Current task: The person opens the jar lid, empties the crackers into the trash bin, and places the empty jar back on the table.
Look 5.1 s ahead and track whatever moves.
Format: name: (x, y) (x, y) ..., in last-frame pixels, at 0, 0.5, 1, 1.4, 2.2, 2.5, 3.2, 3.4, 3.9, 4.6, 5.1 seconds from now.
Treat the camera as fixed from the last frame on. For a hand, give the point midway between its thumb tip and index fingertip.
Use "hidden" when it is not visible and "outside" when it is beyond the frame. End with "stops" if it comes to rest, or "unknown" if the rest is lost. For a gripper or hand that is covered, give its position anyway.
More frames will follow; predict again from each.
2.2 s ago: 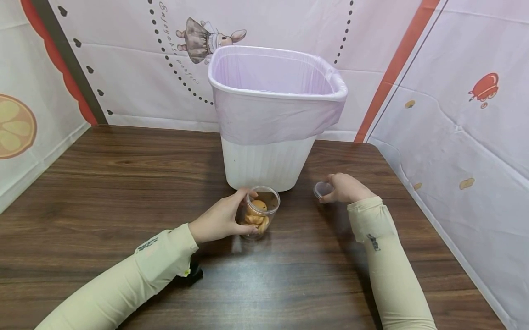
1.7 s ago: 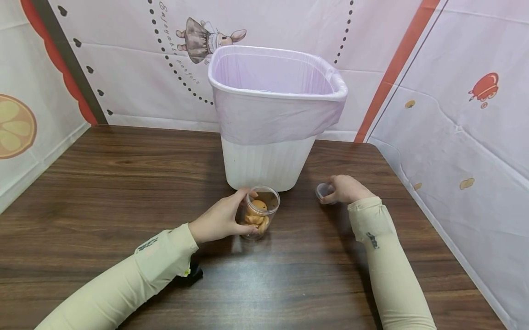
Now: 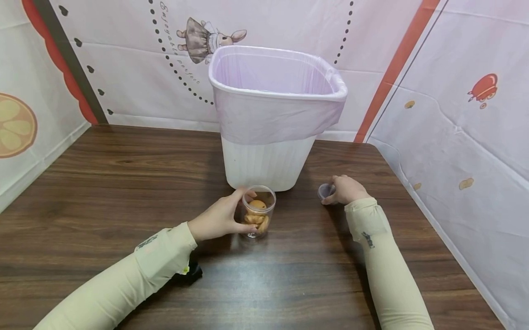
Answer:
right hand: (323, 193) (323, 193) (323, 190) (324, 181) (327, 171) (328, 164) (333, 153) (334, 150) (336, 144) (338, 133) (344, 119)

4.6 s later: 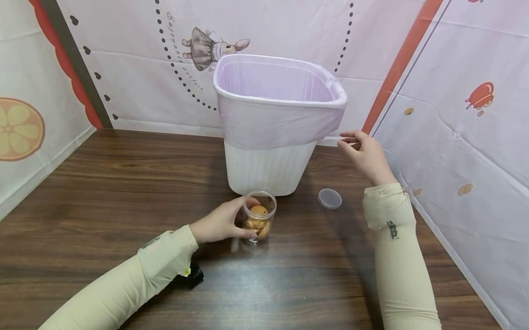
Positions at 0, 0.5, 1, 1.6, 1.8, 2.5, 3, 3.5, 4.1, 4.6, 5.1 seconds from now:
right hand: (338, 138) (344, 125) (347, 114) (348, 97) (347, 93) (338, 76) (331, 78) (329, 83) stops

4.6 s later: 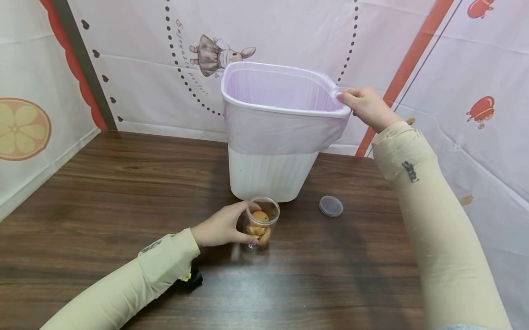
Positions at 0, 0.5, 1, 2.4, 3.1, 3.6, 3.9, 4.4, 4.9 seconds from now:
clear plastic jar: (260, 223) (258, 219) (256, 218) (245, 198) (239, 189) (233, 182) (228, 177) (221, 170) (217, 167)
bunch of round golden crackers: (259, 227) (256, 225) (253, 223) (242, 203) (237, 196) (232, 188) (228, 184) (222, 177) (219, 173)
left hand: (257, 227) (254, 223) (254, 221) (238, 204) (232, 197) (228, 188) (225, 182) (218, 175) (213, 173)

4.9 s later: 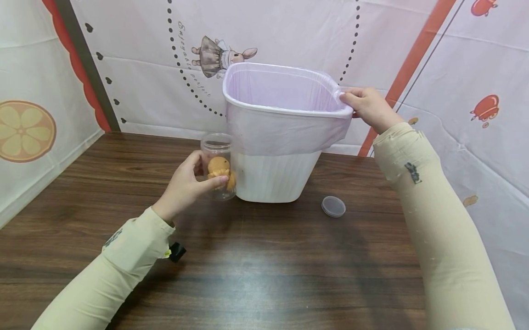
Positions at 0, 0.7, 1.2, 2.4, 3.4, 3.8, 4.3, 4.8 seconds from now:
clear plastic jar: (219, 167) (213, 161) (209, 153) (201, 121) (199, 104) (203, 95) (206, 85) (208, 76)
bunch of round golden crackers: (221, 173) (214, 168) (210, 161) (201, 129) (199, 113) (201, 103) (201, 92) (200, 84)
left hand: (215, 173) (211, 161) (206, 153) (198, 117) (196, 102) (199, 91) (202, 80) (203, 75)

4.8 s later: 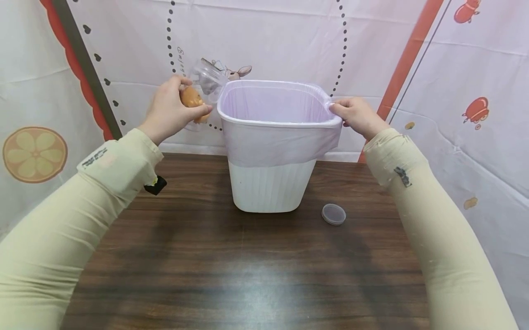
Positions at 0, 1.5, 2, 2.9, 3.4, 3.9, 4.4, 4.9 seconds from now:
clear plastic jar: (203, 93) (205, 81) (206, 79) (207, 78) (210, 78) (211, 78) (213, 79) (217, 79)
bunch of round golden crackers: (195, 102) (196, 92) (198, 90) (201, 89) (203, 88) (204, 87) (213, 90) (218, 91)
left hand: (197, 93) (199, 86) (200, 84) (201, 83) (201, 80) (202, 80) (205, 81) (208, 81)

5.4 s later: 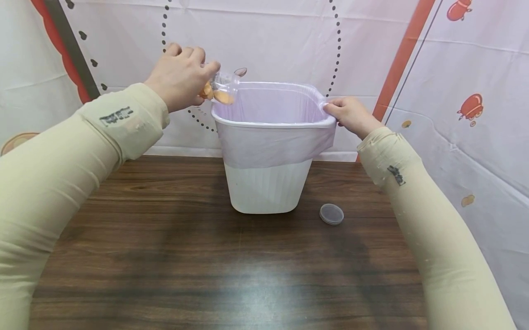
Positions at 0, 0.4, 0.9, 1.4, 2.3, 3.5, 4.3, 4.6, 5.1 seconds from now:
clear plastic jar: (214, 82) (219, 84) (223, 87) (227, 90) (217, 85) (211, 83) (207, 82) (205, 82) (202, 83)
bunch of round golden crackers: (216, 93) (222, 96) (225, 100) (246, 116) hidden hidden hidden hidden hidden
left hand: (203, 84) (209, 86) (209, 84) (214, 75) (208, 83) (206, 84) (202, 84) (201, 85) (196, 86)

